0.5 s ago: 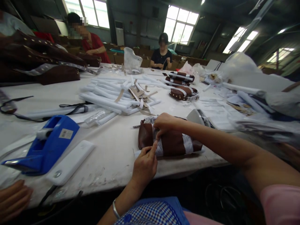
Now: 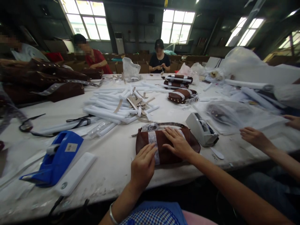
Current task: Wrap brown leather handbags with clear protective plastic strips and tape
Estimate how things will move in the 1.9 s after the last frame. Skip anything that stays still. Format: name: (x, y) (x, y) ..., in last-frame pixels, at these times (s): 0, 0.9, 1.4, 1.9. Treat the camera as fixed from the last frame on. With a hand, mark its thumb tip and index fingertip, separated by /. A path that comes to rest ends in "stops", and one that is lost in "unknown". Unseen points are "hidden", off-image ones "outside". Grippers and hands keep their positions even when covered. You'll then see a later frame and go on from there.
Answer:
brown leather handbag with plastic strips: (167, 145) (163, 146) (156, 148) (181, 79)
left hand: (154, 155)/(159, 146) (141, 143)/(123, 128) (124, 136)/(122, 131) (106, 139)/(109, 135)
right hand: (163, 144)/(161, 131) (196, 139)/(200, 127) (184, 146)/(181, 144) (196, 85)/(188, 84)

